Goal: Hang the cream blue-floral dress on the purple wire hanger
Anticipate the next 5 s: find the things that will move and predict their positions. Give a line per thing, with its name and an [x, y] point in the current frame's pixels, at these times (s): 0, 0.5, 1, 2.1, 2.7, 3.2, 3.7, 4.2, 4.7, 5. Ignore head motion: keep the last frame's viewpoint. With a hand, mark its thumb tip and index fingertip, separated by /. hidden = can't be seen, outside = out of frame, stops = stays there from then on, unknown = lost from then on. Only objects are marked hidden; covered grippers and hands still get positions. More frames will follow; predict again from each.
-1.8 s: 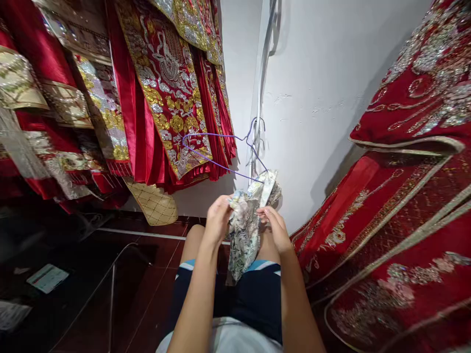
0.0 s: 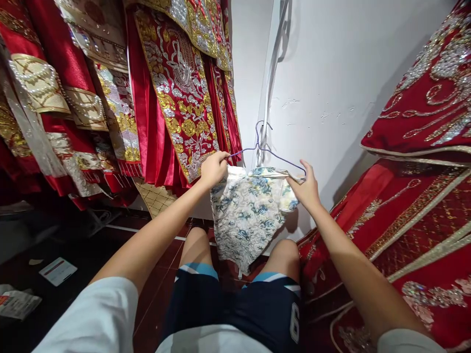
cream blue-floral dress: [249, 211] [259, 205] [255, 215] [215, 246] [250, 201] [251, 211] [239, 204] [253, 198] stops
purple wire hanger: [261, 160] [261, 161] [261, 161] [218, 212] [261, 166] stops
left hand: [225, 161]/[232, 160] [215, 160]/[220, 157] [211, 171]/[217, 165] [246, 182]/[240, 180] [229, 192]/[228, 188] [232, 214]/[228, 209] [239, 226]/[236, 218] [256, 227]/[256, 221] [255, 231]/[257, 234] [256, 223]/[259, 225]
right hand: [285, 179]/[290, 166] [298, 166]/[295, 177] unknown

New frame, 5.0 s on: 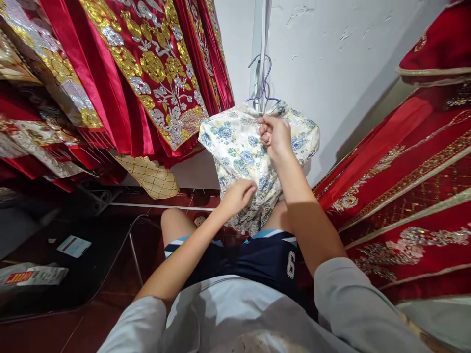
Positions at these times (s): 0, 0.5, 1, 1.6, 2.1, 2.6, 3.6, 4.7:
cream blue-floral dress: [250, 162] [245, 165] [249, 168] [258, 189] [253, 225] [236, 193] [245, 181] [255, 172]
left hand: [255, 187]/[258, 189] [255, 103]/[253, 110] [200, 151]/[197, 147] [238, 172]/[241, 175] [251, 183]/[258, 187] [204, 177]/[204, 186] [231, 115]/[231, 121] [213, 129]/[203, 115]
right hand: [264, 114]/[259, 120] [253, 129]/[256, 139] [257, 177]/[259, 185] [289, 183]/[288, 191] [253, 208]/[251, 203] [261, 141]/[258, 139] [284, 135]/[294, 118] [344, 116]/[317, 122]

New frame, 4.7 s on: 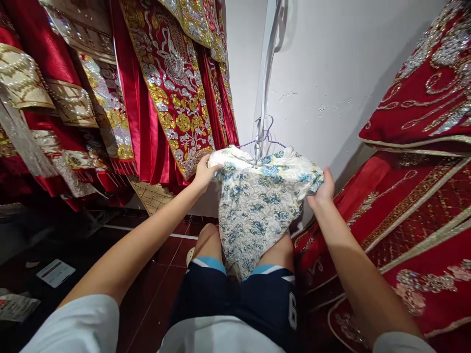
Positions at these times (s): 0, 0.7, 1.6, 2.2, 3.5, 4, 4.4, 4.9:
cream blue-floral dress: [256, 204] hidden [244, 202] [236, 201] [251, 200] [247, 199] [244, 199] [241, 205]
purple wire hanger: [265, 155] hidden [253, 159] stops
right hand: [329, 163]/[308, 165] [309, 254]/[285, 202] [263, 217]/[260, 219] [255, 210]/[255, 219] [259, 158]/[257, 160] [253, 167]/[257, 174] [250, 168]/[252, 172] [250, 183]/[252, 188]

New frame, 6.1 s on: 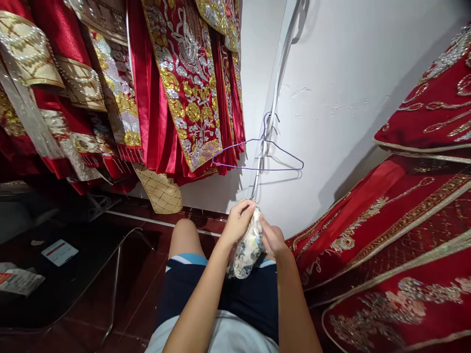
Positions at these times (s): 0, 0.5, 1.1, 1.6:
cream blue-floral dress: [249, 245] [252, 233] [244, 210] [242, 211]
left hand: [255, 205]/[258, 210] [234, 233]/[223, 233] [220, 179]/[215, 184] [234, 160]/[237, 153]

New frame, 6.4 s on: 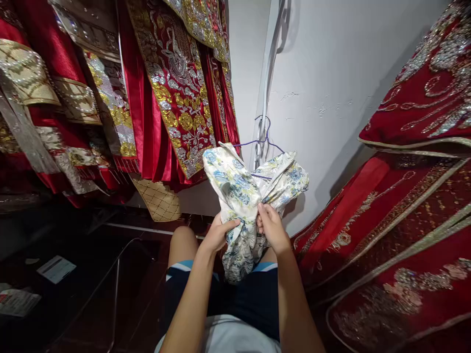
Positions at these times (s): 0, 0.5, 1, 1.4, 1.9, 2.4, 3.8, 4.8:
cream blue-floral dress: [245, 204] [243, 198] [245, 196] [250, 204] [246, 197] [261, 228] [250, 214] [259, 206]
left hand: [242, 217]/[241, 209] [247, 221]/[247, 209] [248, 229]/[255, 232] [259, 161]/[263, 159] unknown
right hand: [257, 205]/[259, 217] [250, 212]/[249, 223] [266, 150]/[266, 152] [265, 154]/[265, 163] [258, 191]/[258, 199] [284, 213]/[276, 220] [279, 180]/[281, 183] [308, 170]/[305, 175]

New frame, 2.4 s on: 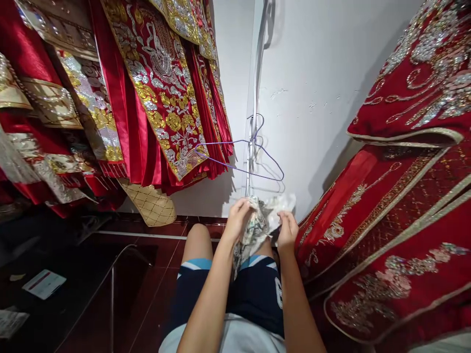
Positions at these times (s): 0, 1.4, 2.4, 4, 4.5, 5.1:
cream blue-floral dress: [258, 226] [246, 212] [254, 203] hidden [243, 201] [234, 195]
left hand: [251, 201]/[252, 207] [208, 179]/[208, 187] [215, 151]/[214, 142] unknown
right hand: [279, 209]/[272, 216] [274, 177]/[275, 180] [301, 165]/[298, 170] [287, 229]/[276, 198] [272, 216]/[263, 212] [252, 210]/[253, 220]

